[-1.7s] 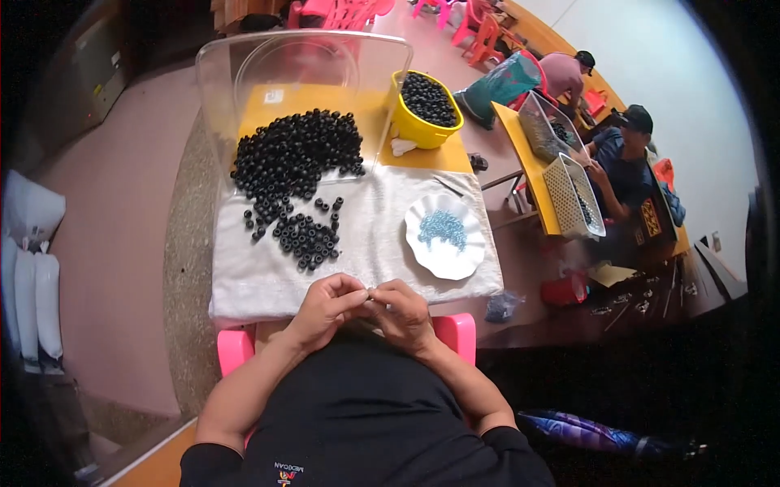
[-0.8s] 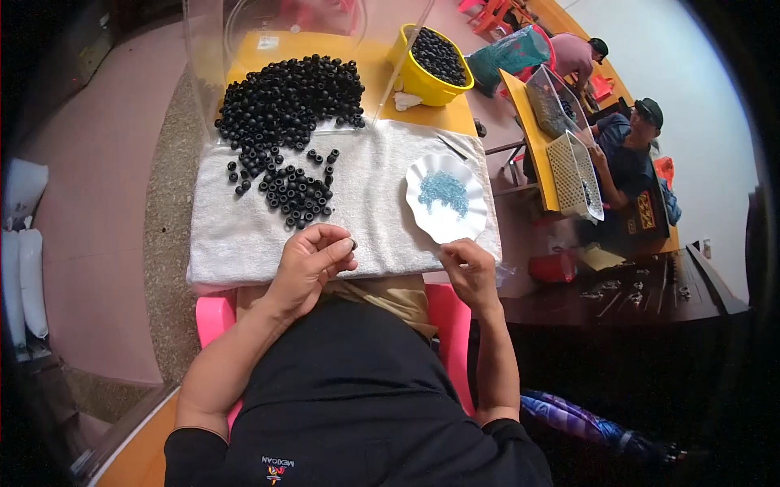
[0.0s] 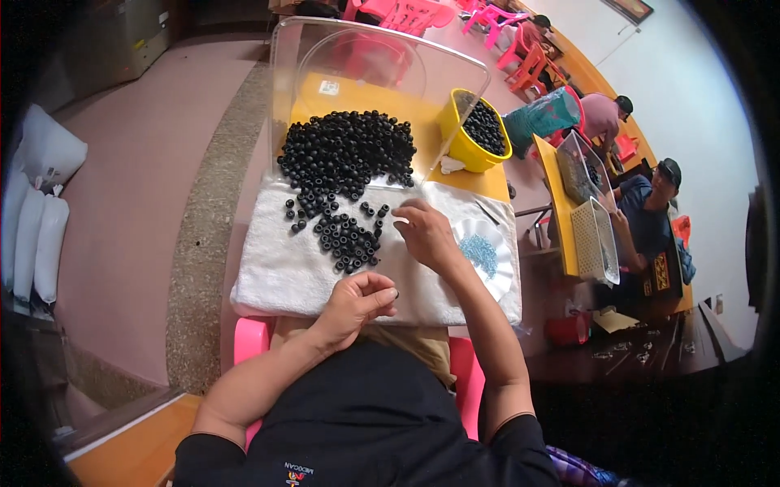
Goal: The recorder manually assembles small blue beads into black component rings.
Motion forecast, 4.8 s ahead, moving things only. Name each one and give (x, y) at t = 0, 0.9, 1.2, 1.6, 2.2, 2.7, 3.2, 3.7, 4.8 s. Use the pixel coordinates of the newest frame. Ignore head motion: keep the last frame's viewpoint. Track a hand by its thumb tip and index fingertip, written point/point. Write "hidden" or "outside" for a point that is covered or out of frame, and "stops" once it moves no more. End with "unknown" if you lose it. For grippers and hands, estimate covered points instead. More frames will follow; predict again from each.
right hand: (401, 225)/(397, 216) (403, 238)/(396, 231) (395, 226)/(391, 216) (381, 213)/(381, 212) (365, 201)/(366, 190) (366, 202)/(368, 195) (382, 212)/(381, 205) (395, 222)/(392, 212) (376, 209)/(370, 205)

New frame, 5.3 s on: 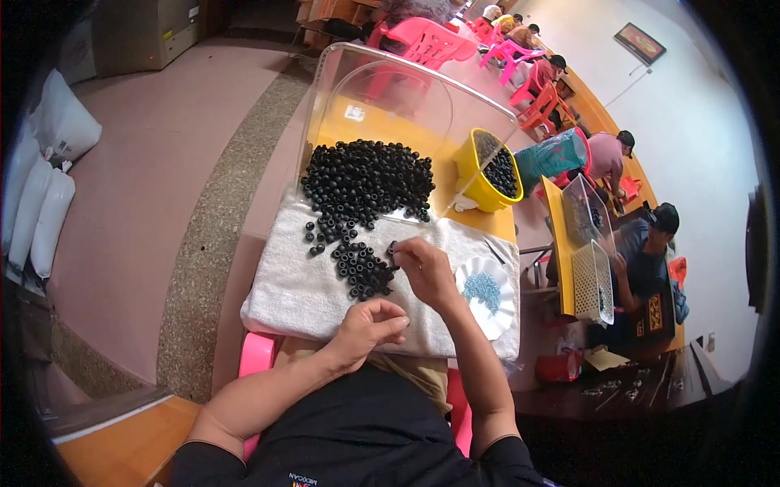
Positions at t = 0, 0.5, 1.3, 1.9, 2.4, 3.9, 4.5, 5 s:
small black ring: (407, 323) (408, 327) (408, 335) (412, 328) (417, 339) (411, 331) (410, 332) (411, 341)
left hand: (403, 321)/(402, 316) (403, 324)/(405, 311) (405, 336)/(406, 328) (409, 335)/(410, 327) (412, 341)/(408, 334) (404, 331)/(396, 326) (406, 334)/(397, 328) (407, 341)/(401, 333)
right hand: (400, 256)/(398, 250) (414, 309)/(410, 302) (414, 333)/(410, 330) (419, 330)/(416, 324) (424, 337)/(423, 326) (409, 339)/(419, 329) (403, 342)/(416, 333) (409, 347)/(421, 334)

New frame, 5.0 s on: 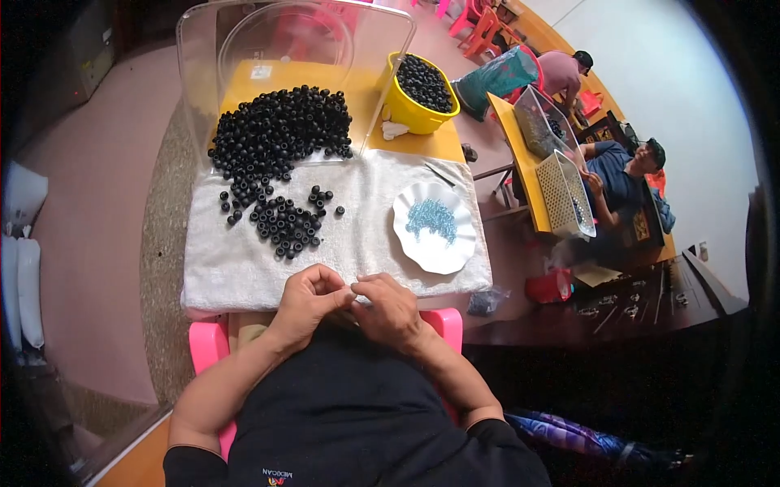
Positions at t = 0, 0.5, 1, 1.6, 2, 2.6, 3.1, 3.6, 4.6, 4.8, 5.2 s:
left hand: (350, 293)/(342, 285) (346, 284)/(343, 279) (337, 280)/(335, 275) (339, 285)/(338, 281) (340, 285)/(339, 282) (351, 296)/(350, 289) (357, 304)/(357, 301) (347, 287)/(346, 285) (361, 329)/(367, 318) (357, 334)/(370, 317) (398, 353)/(409, 346)
right hand: (354, 299)/(359, 282) (441, 161)/(447, 151) (470, 132)/(473, 127) (453, 292)/(456, 283) (431, 295)/(428, 286) (401, 304)/(401, 299) (365, 312)/(369, 302) (373, 267)/(373, 262) (354, 314)/(352, 298) (317, 352)/(311, 311) (276, 386)/(260, 322)

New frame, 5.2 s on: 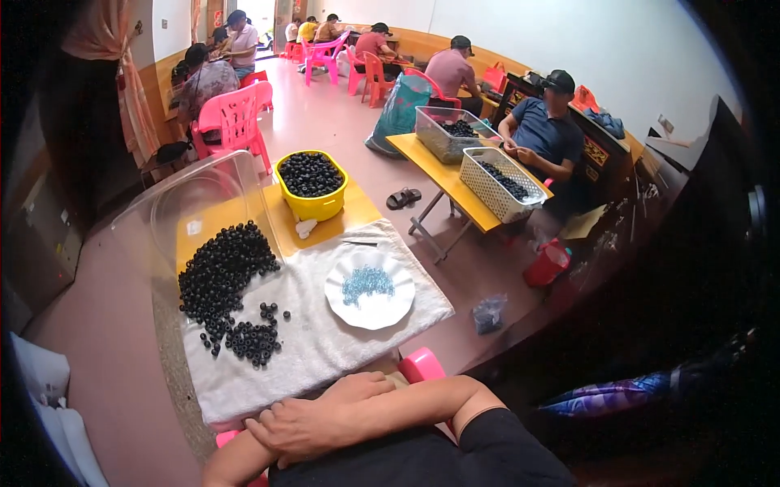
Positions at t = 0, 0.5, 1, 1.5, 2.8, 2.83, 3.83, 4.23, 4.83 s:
left hand: (383, 405)/(392, 396) (386, 421)/(392, 406) (391, 419)/(395, 406) (391, 418)/(396, 408) (385, 417)/(395, 407) (385, 418)/(395, 408) (378, 417)/(388, 406) (378, 412)/(381, 404) (374, 410)/(379, 404)
right hand: (289, 462)/(257, 417) (309, 455)/(272, 427) (358, 458)/(312, 418) (359, 438)/(324, 414) (348, 429)/(323, 412) (348, 429)/(322, 411) (352, 420)/(325, 396) (353, 412)/(327, 387) unknown

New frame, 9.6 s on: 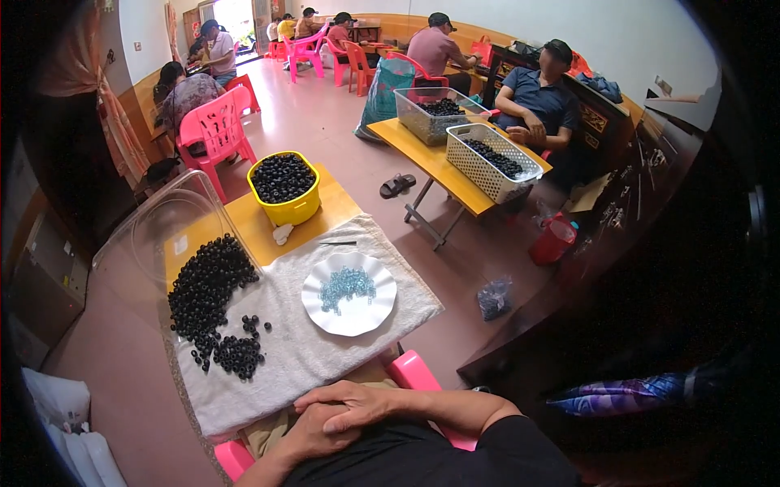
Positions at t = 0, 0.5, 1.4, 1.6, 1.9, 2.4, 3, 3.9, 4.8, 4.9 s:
left hand: (357, 430)/(358, 417) (357, 429)/(357, 416) (356, 429)/(355, 417) (357, 429)/(356, 417) (358, 430)/(355, 417) (358, 430)/(357, 416) (357, 429)/(356, 416) (345, 428)/(335, 423) (269, 448)/(272, 438) (263, 451)/(267, 438)

